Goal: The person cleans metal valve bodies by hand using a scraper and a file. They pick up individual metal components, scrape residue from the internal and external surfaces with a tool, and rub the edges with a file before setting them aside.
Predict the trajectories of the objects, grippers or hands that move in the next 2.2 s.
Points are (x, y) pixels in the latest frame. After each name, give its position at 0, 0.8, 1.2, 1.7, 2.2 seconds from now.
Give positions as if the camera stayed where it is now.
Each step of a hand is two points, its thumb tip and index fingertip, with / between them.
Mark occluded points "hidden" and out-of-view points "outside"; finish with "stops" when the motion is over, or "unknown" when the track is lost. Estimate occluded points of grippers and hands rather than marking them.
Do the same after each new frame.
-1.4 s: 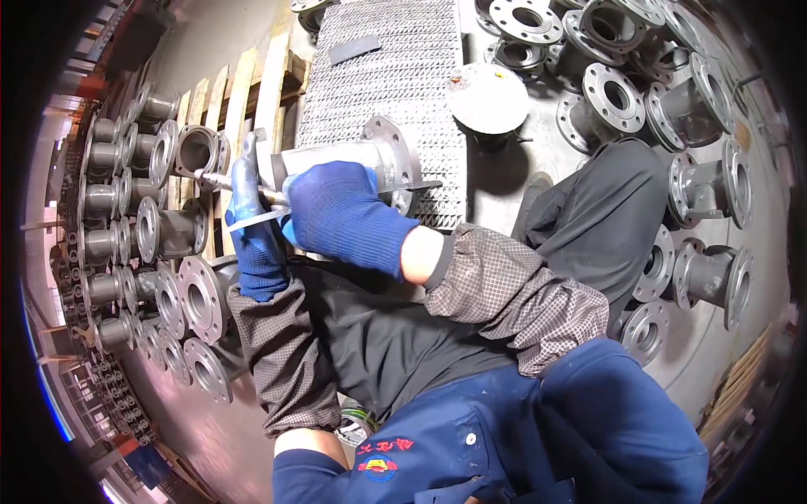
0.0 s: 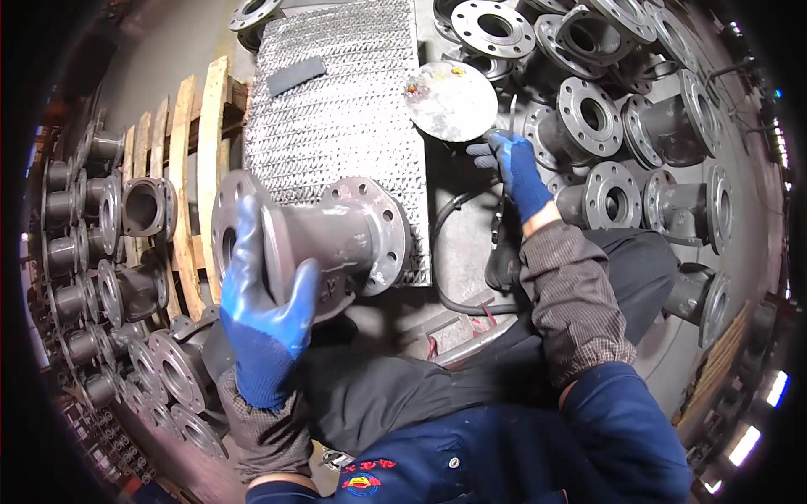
gray flanged metal valve body: (313, 246) (297, 234) stops
long thin metal scraper: (507, 164) (516, 319) (462, 200) (417, 174) (438, 186)
flat dark gray rectangular file: (296, 76) (296, 76) (296, 76) (308, 69) (242, 127)
left hand: (300, 265)/(256, 203) (380, 245)/(351, 190) (221, 124)/(223, 113) (308, 77)/(300, 66) (233, 174)/(229, 133)
right hand: (491, 133)/(479, 134) (524, 289)/(502, 259) (439, 163)/(425, 128) (404, 159)/(396, 141) (422, 150)/(412, 109)

